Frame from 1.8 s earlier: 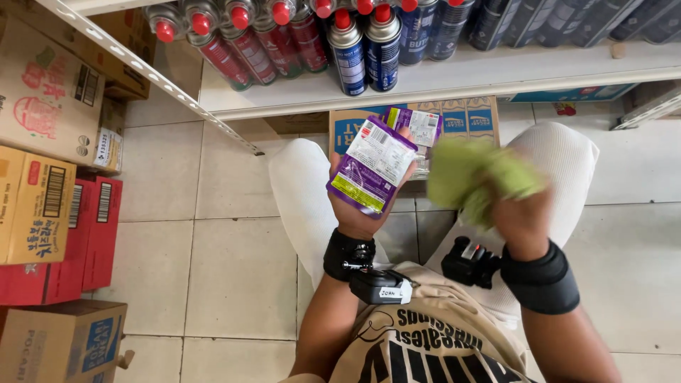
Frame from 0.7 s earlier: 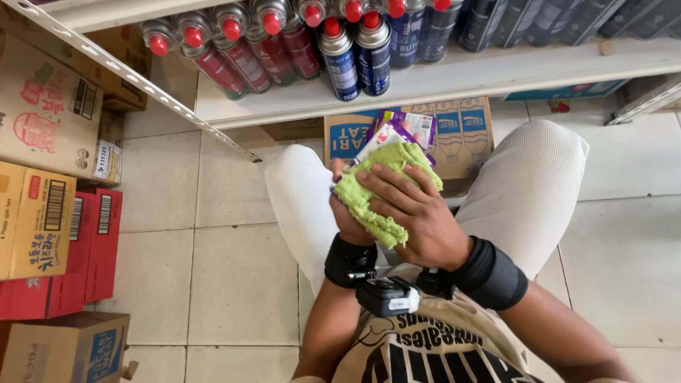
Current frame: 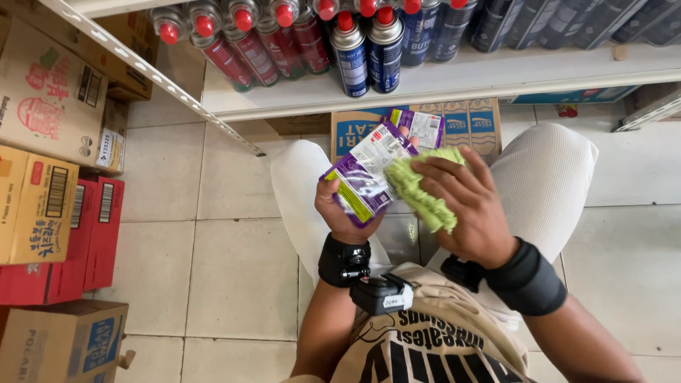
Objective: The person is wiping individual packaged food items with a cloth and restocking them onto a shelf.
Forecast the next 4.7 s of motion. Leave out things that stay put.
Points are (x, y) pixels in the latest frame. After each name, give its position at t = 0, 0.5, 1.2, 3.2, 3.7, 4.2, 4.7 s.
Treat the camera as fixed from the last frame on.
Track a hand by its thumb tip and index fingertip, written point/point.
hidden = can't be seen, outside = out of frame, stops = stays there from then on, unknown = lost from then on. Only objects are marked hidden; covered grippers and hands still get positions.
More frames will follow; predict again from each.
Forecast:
green cleaning cloth: (424, 186) (384, 191) (413, 159) hidden outside (465, 166) (459, 184)
purple soup base packet: (369, 172) (387, 159) (384, 177) hidden outside outside outside
left hand: (333, 174)/(379, 134) (318, 161)/(383, 124) (318, 165)/(382, 127) unknown
right hand: (426, 206)/(422, 181) (387, 234)/(372, 200) (391, 204)/(390, 164) unknown

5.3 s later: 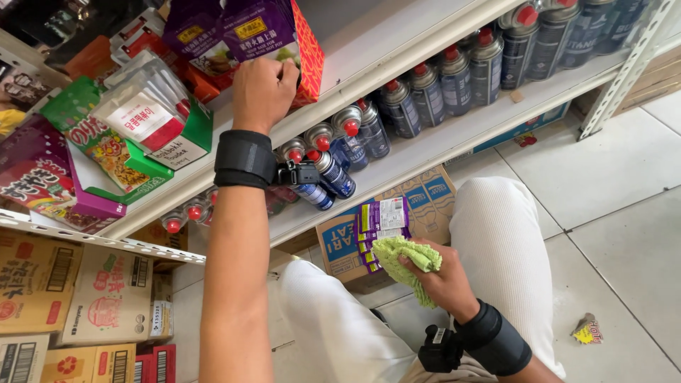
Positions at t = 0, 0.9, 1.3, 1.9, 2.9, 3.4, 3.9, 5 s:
green cleaning cloth: (405, 264) (409, 265) (459, 230) (552, 236) (367, 262) (358, 298) (345, 291) (410, 262)
purple soup base packet: (383, 215) (383, 215) (383, 215) (393, 213) (378, 236) (364, 246) (363, 247) (360, 260)
right hand: (401, 257)/(402, 248) (405, 260)/(406, 253) (470, 226)/(467, 219) (592, 237)/(575, 213) (384, 292)/(358, 264) (388, 328)/(355, 306) (369, 305)/(342, 286) (411, 268)/(399, 250)

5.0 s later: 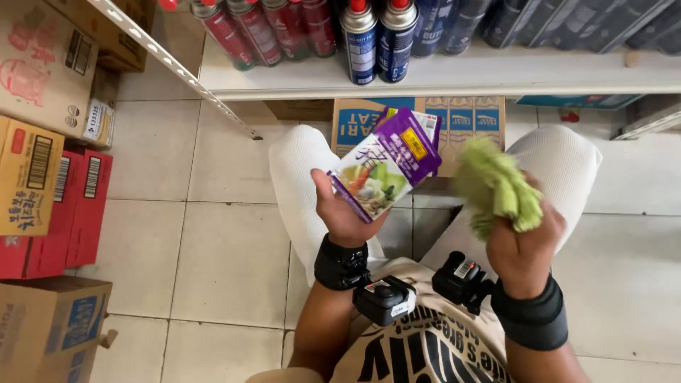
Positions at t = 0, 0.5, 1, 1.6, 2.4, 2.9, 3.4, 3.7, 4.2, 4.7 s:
green cleaning cloth: (496, 187) (426, 166) (402, 192) (416, 208) (382, 199) (407, 169) (483, 157) (412, 217) (393, 192) (390, 188)
purple soup base packet: (385, 164) (403, 188) (407, 157) (388, 157) (406, 155) (394, 163) (419, 175) (405, 180) (405, 161) (403, 159)
left hand: (317, 167)/(373, 143) (365, 168)/(407, 157) (352, 157)/(394, 143) (317, 152)/(387, 134) (332, 164)/(392, 137) (338, 161)/(396, 143) (385, 163)/(388, 141) (348, 169)/(397, 146) (343, 166)/(402, 156) (332, 164)/(397, 147)
right hand: (492, 195)/(492, 170) (421, 215)/(406, 168) (418, 239)/(390, 202) (427, 244)/(403, 214) (394, 245)/(382, 204) (400, 208)/(395, 168) (457, 175)/(465, 145) (428, 220)/(430, 202) (405, 226)/(388, 194) (392, 231)/(378, 187)

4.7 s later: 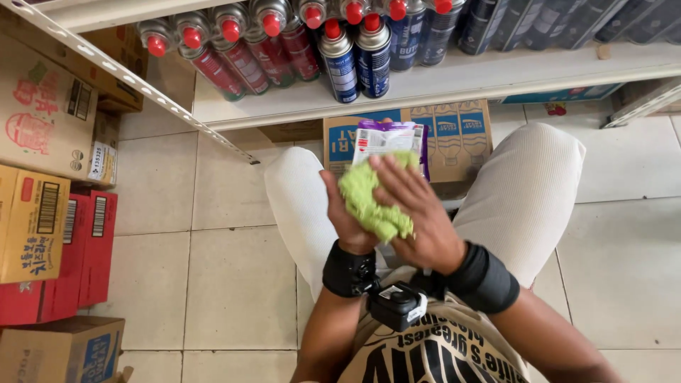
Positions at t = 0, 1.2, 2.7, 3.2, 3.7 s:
green cleaning cloth: (377, 196) (421, 202) (410, 178) (362, 217) (376, 217)
purple soup base packet: (387, 166) (361, 168) (353, 180) (367, 173) (369, 177)
left hand: (319, 177)/(380, 156) (294, 176)/(357, 143) (314, 207)/(343, 144) (297, 174)/(369, 150) (304, 173)/(379, 153)
right hand: (384, 238)/(364, 196) (412, 242)/(395, 214) (417, 179)/(410, 159) (388, 250)/(358, 219) (396, 249)/(384, 228)

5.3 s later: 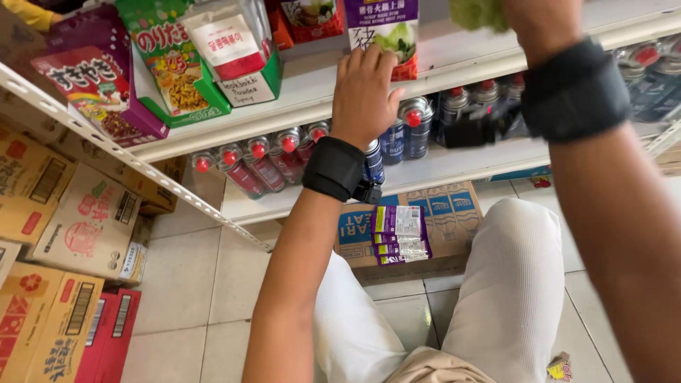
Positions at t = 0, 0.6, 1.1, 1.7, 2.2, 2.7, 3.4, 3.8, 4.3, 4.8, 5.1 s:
green cleaning cloth: hidden (483, 250) (541, 275) (577, 292) (540, 263) (417, 270) (397, 295) (399, 288) (407, 300) (423, 288) (435, 307)
purple soup base packet: (383, 21) (389, 35) hidden hidden hidden hidden hidden hidden hidden hidden hidden
purple soup base packet: (398, 220) (398, 220) (398, 220) (406, 233) (410, 235) (428, 256) (416, 257) (398, 256) (384, 258) (397, 265) (384, 262)
left hand: (403, 89)/(395, 58) (422, 96)/(399, 63) (428, 185)/(419, 185) (406, 222)/(404, 219) (372, 233)/(393, 217) (377, 257)/(411, 240) (339, 259)/(393, 219) (319, 261)/(370, 215) (320, 259)/(364, 217) (346, 270)/(385, 223) (337, 274)/(370, 217)

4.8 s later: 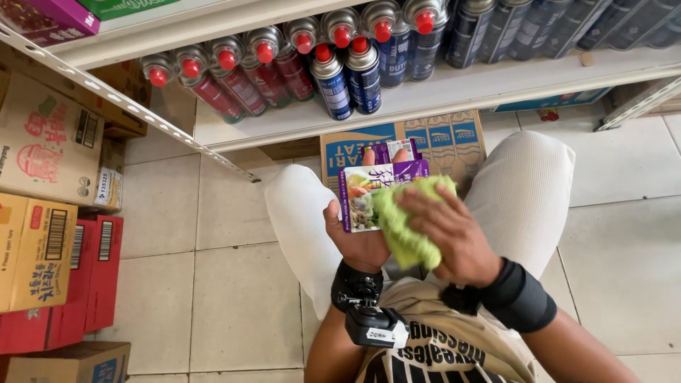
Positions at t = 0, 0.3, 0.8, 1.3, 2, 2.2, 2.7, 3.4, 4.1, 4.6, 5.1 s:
green cleaning cloth: (411, 220) (421, 239) (414, 214) (403, 202) (385, 234) (421, 173) (411, 195) (452, 203) (503, 175) (410, 202) (398, 207)
purple soup base packet: (384, 196) (370, 192) (366, 194) (379, 201) (391, 184) (387, 198) (374, 194) (409, 206) (384, 201) (389, 204) (379, 203)
left hand: (330, 201)/(373, 151) (319, 204)/(358, 144) (325, 213)/(368, 151) (335, 219)/(379, 171) (347, 174)/(395, 142) (353, 187)/(391, 164) (338, 183)/(370, 145) (415, 216)/(427, 188) (333, 192)/(382, 156) (337, 196)/(391, 171) (324, 196)/(383, 166)
right hand: (427, 247)/(409, 218) (438, 259)/(421, 232) (439, 242)/(415, 213) (407, 239)/(393, 199) (411, 267)/(382, 241) (413, 218)/(403, 181) (407, 239)/(398, 210) (437, 202)/(425, 185) (466, 194)/(471, 179) (409, 247)/(396, 213) (406, 245)/(387, 213)

